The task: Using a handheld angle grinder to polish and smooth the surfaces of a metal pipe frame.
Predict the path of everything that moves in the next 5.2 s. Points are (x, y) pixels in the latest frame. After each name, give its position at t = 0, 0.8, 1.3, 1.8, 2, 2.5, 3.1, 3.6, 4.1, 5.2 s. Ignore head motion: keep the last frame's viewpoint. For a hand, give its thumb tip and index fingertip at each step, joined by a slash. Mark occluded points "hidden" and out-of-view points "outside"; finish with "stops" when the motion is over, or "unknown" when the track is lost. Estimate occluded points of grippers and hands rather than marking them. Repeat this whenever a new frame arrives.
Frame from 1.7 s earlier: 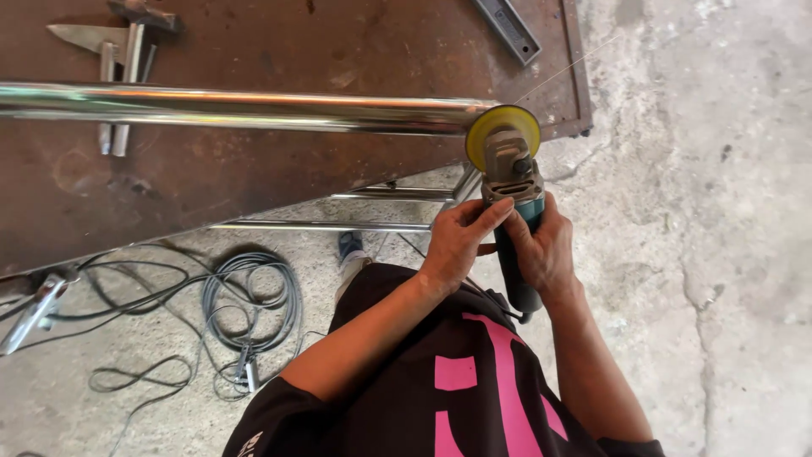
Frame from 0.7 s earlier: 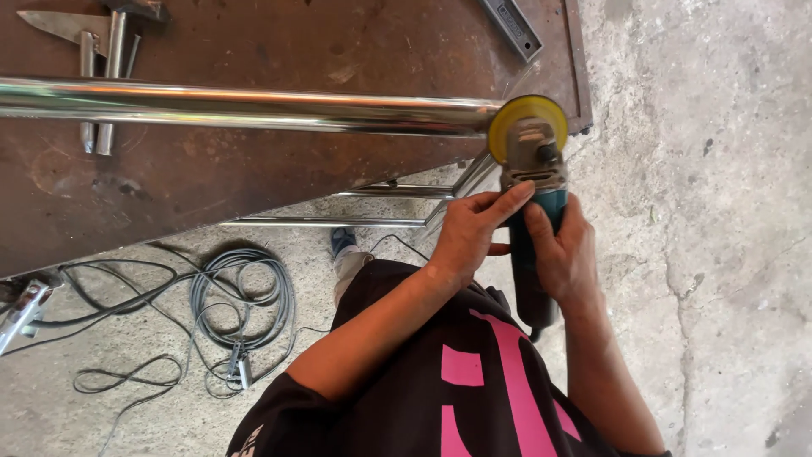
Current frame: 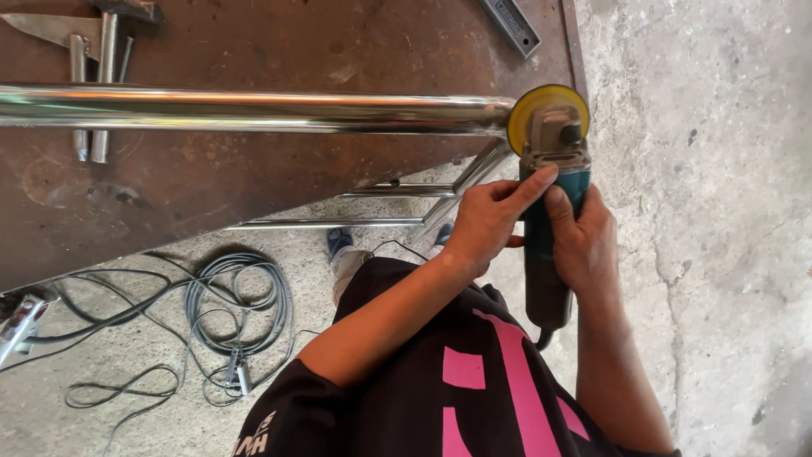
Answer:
teal angle grinder with yellow disc: (553, 199) (552, 186) (560, 177) (562, 179) (568, 183) (568, 181) (563, 194) (556, 204) (556, 193) (527, 182)
left hand: (550, 175)/(535, 192) (540, 150)/(534, 167) (537, 155)/(543, 154) (541, 163)/(545, 157) (548, 171)/(550, 164) (546, 173)/(547, 167) (542, 180)/(544, 171) (542, 195)/(545, 188) (537, 179)/(538, 174) (509, 160)/(516, 166)
right hand: (546, 183)/(557, 205) (536, 140)/(551, 184) (549, 118)/(553, 159) (553, 127)/(553, 162) (560, 137)/(563, 172) (557, 140)/(566, 173) (554, 146)/(560, 179) (559, 161)/(559, 198) (558, 146)/(558, 190) (537, 132)/(542, 187)

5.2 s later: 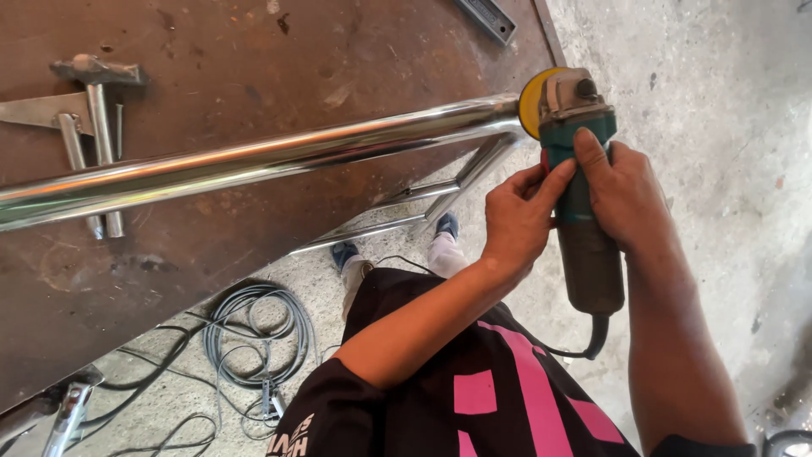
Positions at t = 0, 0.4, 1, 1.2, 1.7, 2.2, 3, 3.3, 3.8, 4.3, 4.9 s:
teal angle grinder with yellow disc: (577, 184) (578, 164) (578, 157) (580, 159) (574, 173) (572, 209) (572, 210) (569, 212) (553, 213) (557, 213) (568, 217)
left hand: (565, 171)/(560, 169) (559, 153)/(554, 146) (560, 146)/(556, 141) (561, 148)/(555, 143) (559, 177)/(553, 163) (575, 207)/(559, 198) (567, 213)/(557, 204) (562, 219)/(558, 213) (534, 226)/(544, 212) (535, 226)/(547, 215) (555, 228)/(555, 227)
right hand: (581, 136)/(586, 183) (575, 103)/(583, 161) (571, 90)/(579, 151) (572, 94)/(582, 155) (574, 127)/(584, 177) (566, 192)/(579, 208) (552, 223)/(574, 197) (544, 236)/(570, 194) (535, 238)/(566, 185) (537, 241)/(567, 187) (544, 245)/(571, 194)

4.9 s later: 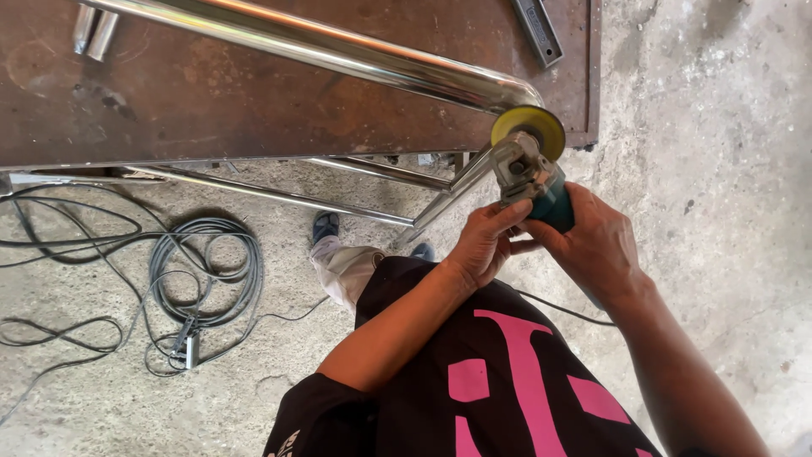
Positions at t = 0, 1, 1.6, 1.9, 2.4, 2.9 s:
teal angle grinder with yellow disc: (547, 203) (546, 195) (551, 195) (550, 201) (522, 243) (500, 287)
left hand: (531, 200)/(531, 207) (541, 190)/(534, 205) (550, 186)/(537, 199) (561, 182)/(540, 205) (541, 223)/(509, 246) (531, 295)/(494, 288)
right hand: (516, 227)/(557, 191) (517, 217)/(551, 189) (523, 213)/(554, 192) (526, 215)/(549, 203) (480, 262)/(519, 255) (463, 299)/(495, 291)

